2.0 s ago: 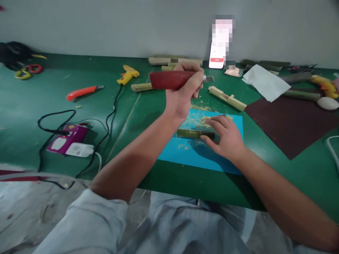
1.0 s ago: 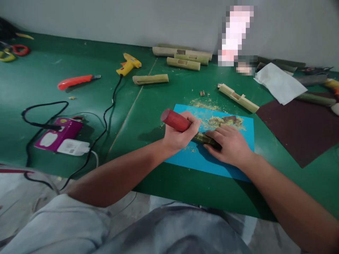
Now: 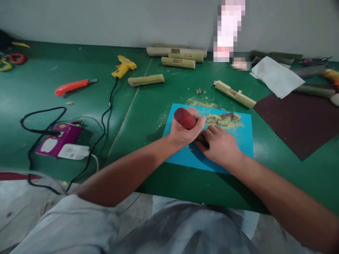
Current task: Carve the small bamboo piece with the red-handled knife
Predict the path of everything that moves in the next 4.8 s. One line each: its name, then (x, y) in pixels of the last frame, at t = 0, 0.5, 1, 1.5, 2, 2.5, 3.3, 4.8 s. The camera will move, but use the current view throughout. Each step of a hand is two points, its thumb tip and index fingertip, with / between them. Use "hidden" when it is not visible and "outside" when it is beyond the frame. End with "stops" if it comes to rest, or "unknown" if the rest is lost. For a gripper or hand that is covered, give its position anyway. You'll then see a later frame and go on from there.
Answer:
red-handled carving knife: (188, 121) (181, 114) (186, 119) (181, 114) (181, 114) (185, 116) stops
left hand: (205, 117)/(194, 126) (197, 112)/(192, 124) (204, 116)/(193, 127) (200, 111)/(194, 125) (198, 113)/(190, 127) (202, 114)/(196, 125) stops

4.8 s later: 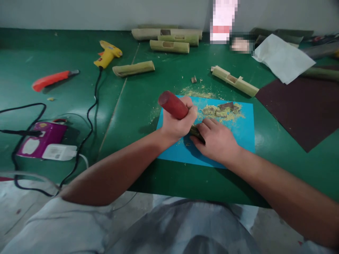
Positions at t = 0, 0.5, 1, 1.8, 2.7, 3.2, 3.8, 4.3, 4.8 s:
red-handled carving knife: (177, 109) (164, 102) (176, 110) (170, 103) (171, 109) (177, 109) (178, 111) (179, 109) (172, 106)
left hand: (198, 106)/(191, 120) (190, 98)/(183, 114) (198, 104)/(191, 118) (194, 98)/(187, 116) (195, 102)/(189, 117) (198, 104)/(192, 117) (198, 106)/(192, 118) (199, 105)/(192, 118) (197, 101)/(189, 117)

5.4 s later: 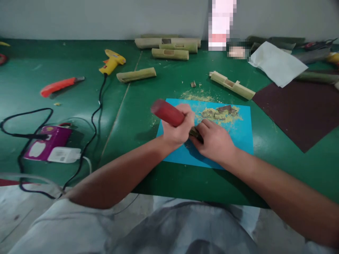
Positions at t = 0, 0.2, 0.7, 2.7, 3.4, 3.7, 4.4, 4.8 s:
red-handled carving knife: (172, 116) (173, 111) (176, 114) (138, 128) (172, 116) (173, 113) (179, 112) (171, 108)
left hand: (196, 111)/(188, 125) (194, 104)/(188, 120) (195, 110)/(188, 123) (170, 114)/(171, 125) (194, 109)/(189, 120) (195, 107)/(190, 119) (199, 107)/(191, 119) (189, 106)/(183, 121)
right hand: (192, 135)/(194, 134) (192, 136)/(194, 134) (193, 136)/(196, 136) (194, 132)/(195, 127) (195, 134)/(197, 134) stops

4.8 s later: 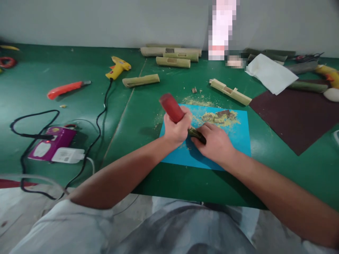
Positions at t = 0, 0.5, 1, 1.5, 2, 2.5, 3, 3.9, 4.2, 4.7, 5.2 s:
red-handled carving knife: (175, 111) (179, 113) (178, 111) (178, 110) (182, 114) (177, 110) (179, 111) stops
left hand: (192, 110)/(185, 124) (196, 112)/(190, 124) (198, 108)/(191, 121) (199, 108)/(190, 118) (197, 114)/(187, 126) (196, 108)/(189, 120) (197, 108)/(190, 120) (197, 109)/(190, 122) (195, 115)/(186, 127) (196, 113)/(187, 126) (201, 108)/(190, 123)

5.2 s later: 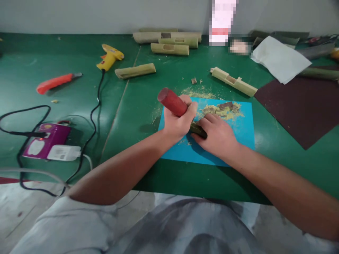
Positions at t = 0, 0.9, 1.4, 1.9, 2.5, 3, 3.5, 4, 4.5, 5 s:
red-handled carving knife: (177, 106) (175, 103) (172, 101) (175, 101) (177, 103) (174, 101) (171, 98) (177, 102) (169, 97) (173, 101)
left hand: (201, 101)/(189, 117) (201, 96)/(190, 116) (198, 93)/(190, 114) (195, 99)/(184, 119) (200, 98)/(191, 116) (199, 93)/(190, 113) (194, 96)/(185, 115) (201, 97)/(190, 112) (192, 93)/(181, 115) (198, 92)/(188, 112)

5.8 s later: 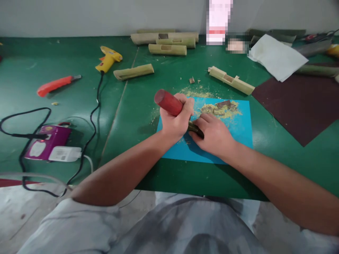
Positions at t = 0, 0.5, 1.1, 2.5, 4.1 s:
right hand: (192, 131)/(193, 131) (191, 131)/(193, 131) (190, 131)/(192, 132) (191, 131)/(193, 131) (188, 126)/(184, 138)

